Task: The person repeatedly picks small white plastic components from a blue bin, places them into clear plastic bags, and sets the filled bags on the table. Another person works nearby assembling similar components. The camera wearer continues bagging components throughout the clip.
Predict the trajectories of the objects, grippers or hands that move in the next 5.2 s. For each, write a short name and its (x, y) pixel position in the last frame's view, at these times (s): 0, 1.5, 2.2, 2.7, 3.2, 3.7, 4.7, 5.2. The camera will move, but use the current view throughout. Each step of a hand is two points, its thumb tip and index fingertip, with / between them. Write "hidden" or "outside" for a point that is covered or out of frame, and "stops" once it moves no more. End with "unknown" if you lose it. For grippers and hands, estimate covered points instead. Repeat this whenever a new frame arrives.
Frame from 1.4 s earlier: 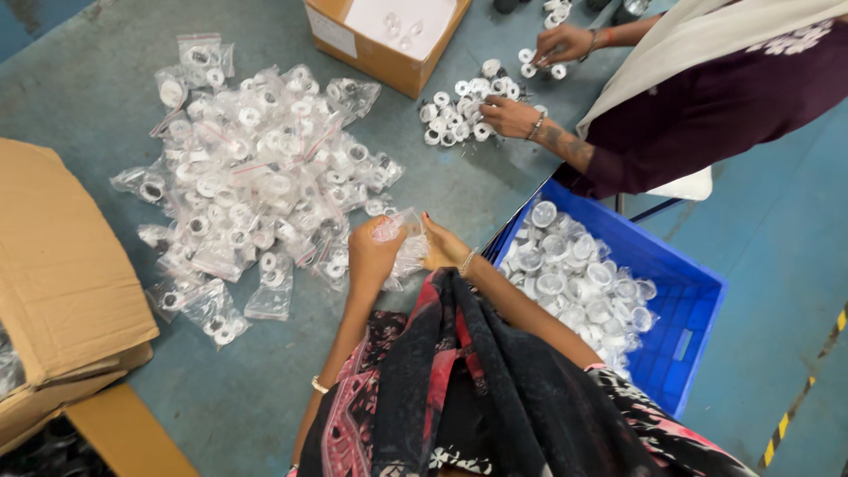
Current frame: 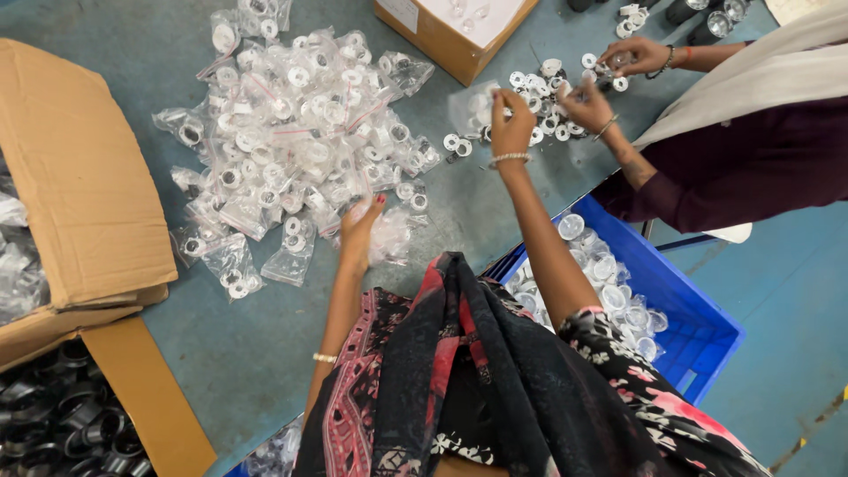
bunch of empty clear plastic bags: (387, 236) (375, 236) (383, 245) (386, 261) (394, 258) (400, 251) (374, 250) (372, 256)
small clear bag of white components: hidden (408, 206) (397, 213) (395, 233) (399, 239) (404, 214) (503, 168) (491, 136)
left hand: (379, 197)/(380, 192) (389, 204)/(385, 199) (394, 216)/(388, 220) (389, 227)/(390, 229) (385, 221)/(386, 227) (403, 217)/(387, 214) (368, 216)/(372, 214) (366, 222)/(370, 220)
right hand: (493, 99)/(490, 96) (412, 195)/(410, 197) (398, 212)/(408, 206) (399, 212)/(399, 225) (395, 214)/(406, 220) (415, 218)/(415, 208) (530, 173)/(515, 171) (508, 141)/(503, 139)

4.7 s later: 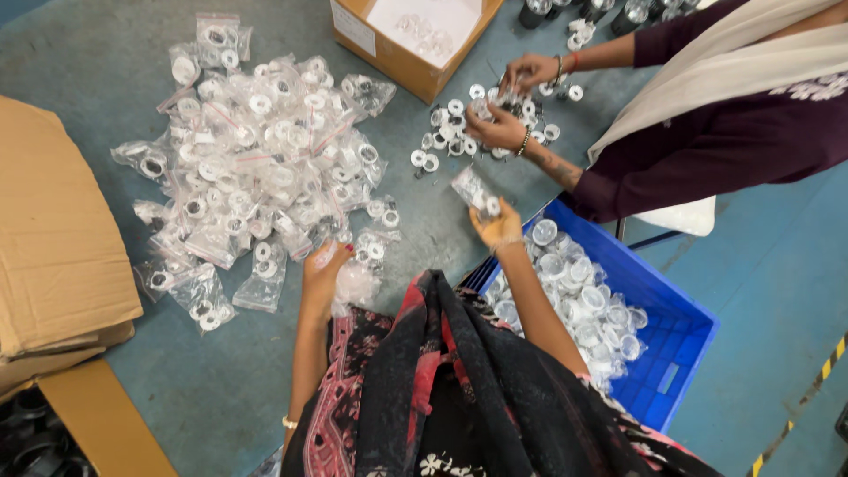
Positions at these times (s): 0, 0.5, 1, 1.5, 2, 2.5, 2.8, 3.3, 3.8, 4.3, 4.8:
bunch of empty clear plastic bags: (355, 282) (353, 289) (343, 295) (358, 277) (340, 277) (352, 271) (371, 263) (377, 274) (384, 277) (380, 272) (387, 249)
small clear bag of white components: (476, 192) (461, 163) (475, 122) (358, 210) hidden hidden hidden hidden hidden hidden hidden
small clear bag of white components: hidden hidden hidden hidden (364, 188) (394, 203) (407, 224) (386, 237) (386, 243) (384, 244) (454, 194)
left hand: (346, 250)/(351, 247) (345, 255)/(349, 254) (334, 262)/(338, 263) (341, 247)/(334, 233) (328, 263)/(321, 248) (345, 246)/(344, 233) (373, 236)/(375, 227) (380, 243)/(381, 239) (381, 243)/(382, 244) (378, 236)/(368, 231) (378, 218)/(375, 219)
right hand: (502, 195)/(488, 194) (478, 167)/(473, 165) (491, 114)/(488, 110) (395, 208)/(383, 207) (374, 175)/(385, 141) (411, 202)/(406, 192) (426, 222)/(420, 214) (413, 233)/(404, 227) (396, 239)/(399, 249) (400, 229)/(391, 245) (457, 190)/(441, 197)

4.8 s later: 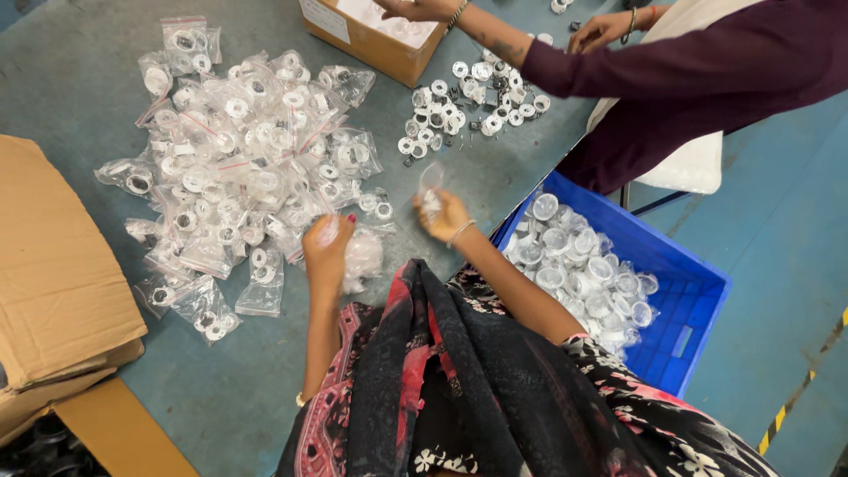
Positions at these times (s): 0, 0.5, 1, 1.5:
small clear bag of white components: (431, 189) (462, 125) (452, 116) (450, 111)
left hand: (348, 225)/(346, 226) (339, 222)/(337, 223) (335, 224)/(335, 223) (330, 219)/(331, 218)
right hand: (434, 185)/(418, 193) (468, 125)/(462, 129) (455, 123)/(470, 118) (461, 112)/(465, 104)

